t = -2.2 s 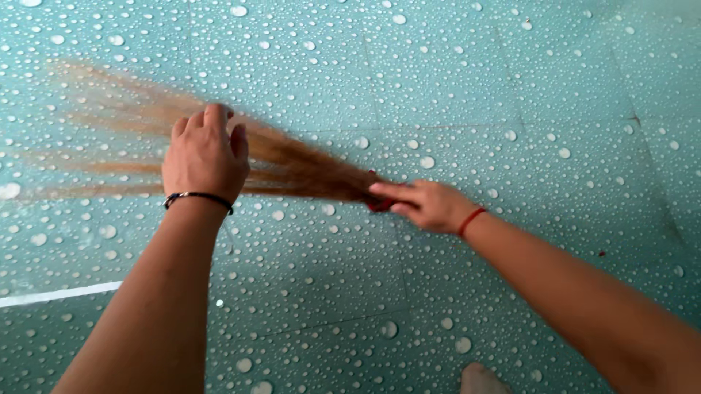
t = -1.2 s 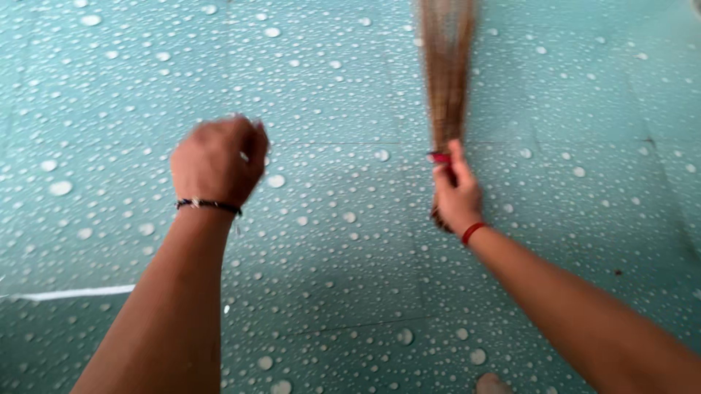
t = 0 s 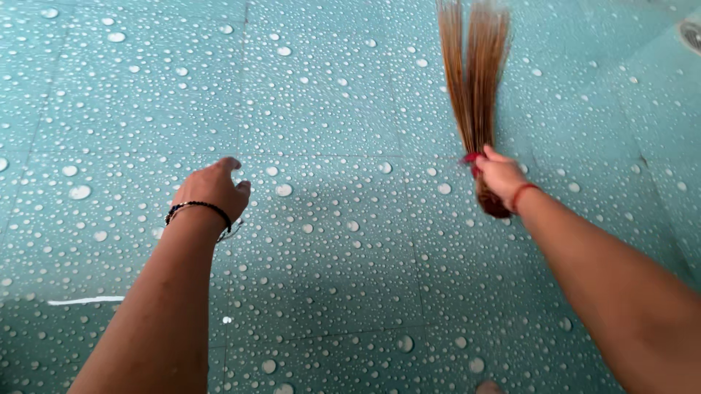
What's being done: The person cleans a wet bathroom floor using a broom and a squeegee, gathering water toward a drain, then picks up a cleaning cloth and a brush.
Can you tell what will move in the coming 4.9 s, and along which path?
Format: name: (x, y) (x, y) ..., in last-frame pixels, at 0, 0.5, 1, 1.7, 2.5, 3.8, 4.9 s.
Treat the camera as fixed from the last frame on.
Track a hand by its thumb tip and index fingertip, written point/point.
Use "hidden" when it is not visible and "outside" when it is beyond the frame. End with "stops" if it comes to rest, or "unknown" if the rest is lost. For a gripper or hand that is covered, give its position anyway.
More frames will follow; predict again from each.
stick broom with red tie: (476, 104) (245, 109) (371, 49) (522, 94) (353, 93) (468, 89) (361, 159)
left hand: (245, 184)/(235, 165) (215, 151)/(214, 153) (228, 159)/(226, 160) (257, 169)/(251, 157) (262, 181)/(260, 179) (256, 152)/(251, 155) (172, 229)/(168, 234)
right hand: (486, 146)/(493, 135) (315, 206)/(293, 167) (400, 103)/(394, 87) (495, 142)/(513, 125) (404, 158)/(392, 132) (445, 113)/(450, 117) (388, 207)/(389, 180)

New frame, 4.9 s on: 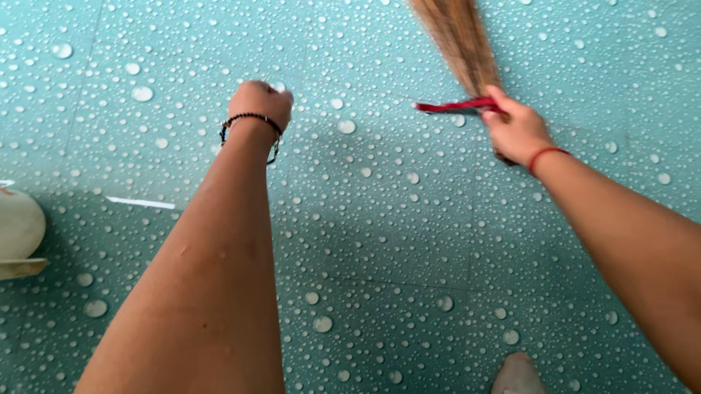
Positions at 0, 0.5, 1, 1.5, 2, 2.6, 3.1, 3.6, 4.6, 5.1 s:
stick broom with red tie: (469, 60) (591, 39) (458, 53) (284, 58) (539, 54) (161, 4) (285, 4) (494, 35) (404, 81) (110, 87)
left hand: (288, 93)/(280, 102) (221, 14)/(220, 9) (282, 83)/(284, 85) (293, 103)/(288, 104) (339, 106)/(337, 104) (175, 59)/(214, 85) (285, 39)/(285, 53) (475, 64)/(467, 71) (413, 15)/(403, 20) (126, 70)/(143, 71)
right hand: (487, 114)/(492, 89) (540, 83)/(585, 57) (434, 115)/(457, 61) (365, 124)/(347, 93) (512, 100)/(536, 80) (184, 52)/(186, 15) (282, 31)/(281, 9) (502, 66)/(507, 45) outside/(422, 13) (125, 63)/(148, 91)

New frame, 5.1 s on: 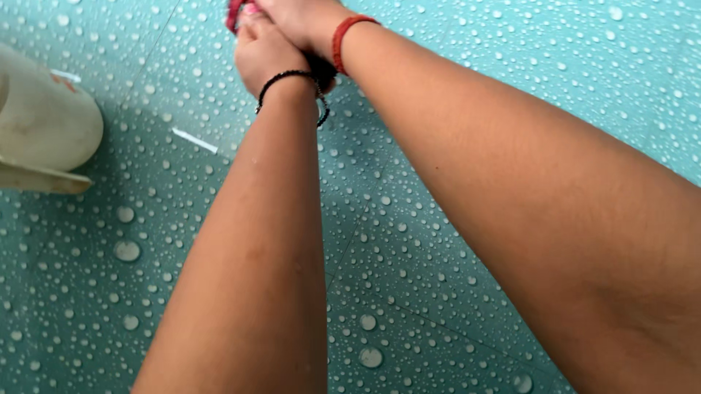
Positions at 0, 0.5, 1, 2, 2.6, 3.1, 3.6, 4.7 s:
stick broom with red tie: (237, 13) (543, 97) outside (310, 66) (468, 56) (677, 35) outside (460, 40)
left hand: outside/(268, 7) (540, 5)/(534, 15) outside outside/(286, 16) outside (695, 90)/(625, 34) (637, 64)/(586, 54) (458, 74)/(445, 54)
right hand: outside/(268, 26) (572, 4)/(549, 23) outside outside (449, 10)/(452, 0) (669, 86)/(658, 79) outside (477, 88)/(468, 63)

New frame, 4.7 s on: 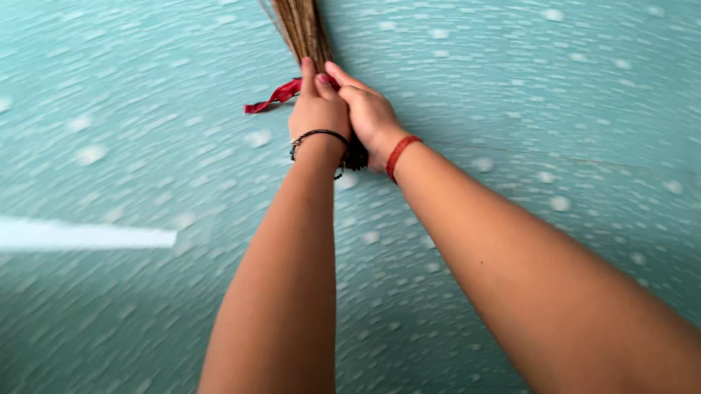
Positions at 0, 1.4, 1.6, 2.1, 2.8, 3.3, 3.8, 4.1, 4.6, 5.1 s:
stick broom with red tie: (308, 42) (151, 103) (52, 132) (360, 82) (429, 115) (51, 202) (200, 171) (388, 143) (507, 97) (314, 199)
left hand: (322, 76)/(304, 58) (189, 158)/(170, 137) (150, 178)/(128, 167) (365, 140)/(360, 110) (409, 152)/(405, 135) (115, 249)/(103, 229) (224, 205)/(215, 183) (251, 224)/(243, 210) (248, 250)/(241, 239) (230, 258)/(228, 251)
right hand: (340, 88)/(325, 63) (213, 164)/(195, 137) (165, 182)/(143, 162) (374, 145)/(367, 120) (418, 173)/(422, 142) (136, 248)/(121, 220) (238, 215)/(231, 184) (418, 192)/(413, 169) (488, 139)/(487, 123) (353, 264)/(347, 224)

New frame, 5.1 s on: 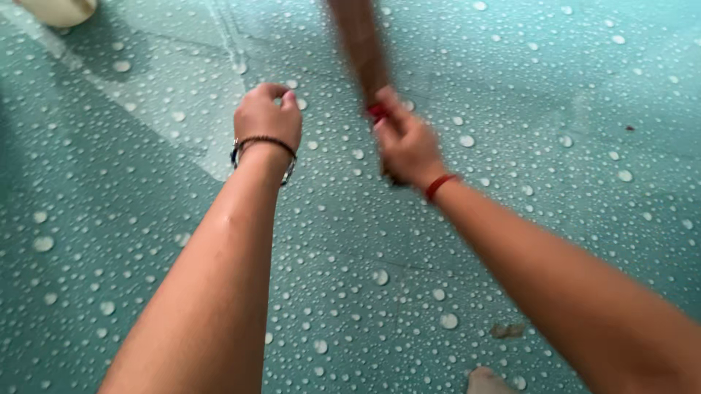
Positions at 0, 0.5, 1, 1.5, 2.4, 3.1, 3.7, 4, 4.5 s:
stick broom with red tie: (366, 60) (416, 78) (606, 35) (545, 34) (189, 96) (396, 103) (431, 161) (560, 154) (568, 132)
left hand: (291, 96)/(288, 98) (279, 113)/(273, 113) (278, 111)/(272, 109) (248, 128)/(245, 125) (132, 188)/(169, 178) (311, 146)/(306, 146) (421, 139)/(407, 140) (412, 151)/(400, 150) (359, 177)/(351, 176)
right hand: (383, 126)/(384, 95) (444, 146)/(444, 120) (551, 90)/(547, 89) (515, 63)/(519, 54) (166, 60)/(171, 64) (386, 129)/(390, 125) (462, 246)/(460, 212) (558, 211)/(569, 182) (551, 178)/(566, 156)

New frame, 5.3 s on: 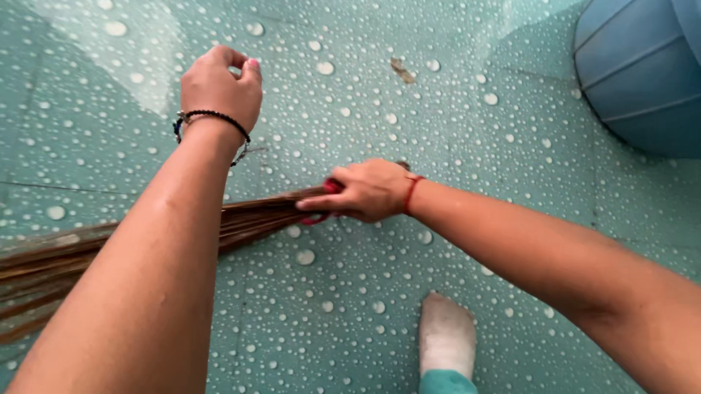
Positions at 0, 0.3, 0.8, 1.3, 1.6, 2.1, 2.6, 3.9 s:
stick broom with red tie: (235, 224) (416, 61) (490, 36) (280, 44) (48, 248) outside outside outside
left hand: (253, 67)/(244, 73) (226, 83)/(219, 90) (221, 99)/(212, 103) (118, 107)/(113, 114) (124, 104)/(120, 116) (115, 156)/(109, 165) (16, 162)/(26, 168) (143, 22)/outside
right hand: (344, 209)/(308, 199) (479, 156)/(473, 124) (480, 86)/(478, 83) (335, 101)/(309, 73) (228, 219)/(184, 220) (393, 27)/(387, 6) (344, 34)/(373, 2) (134, 13)/(111, 27)

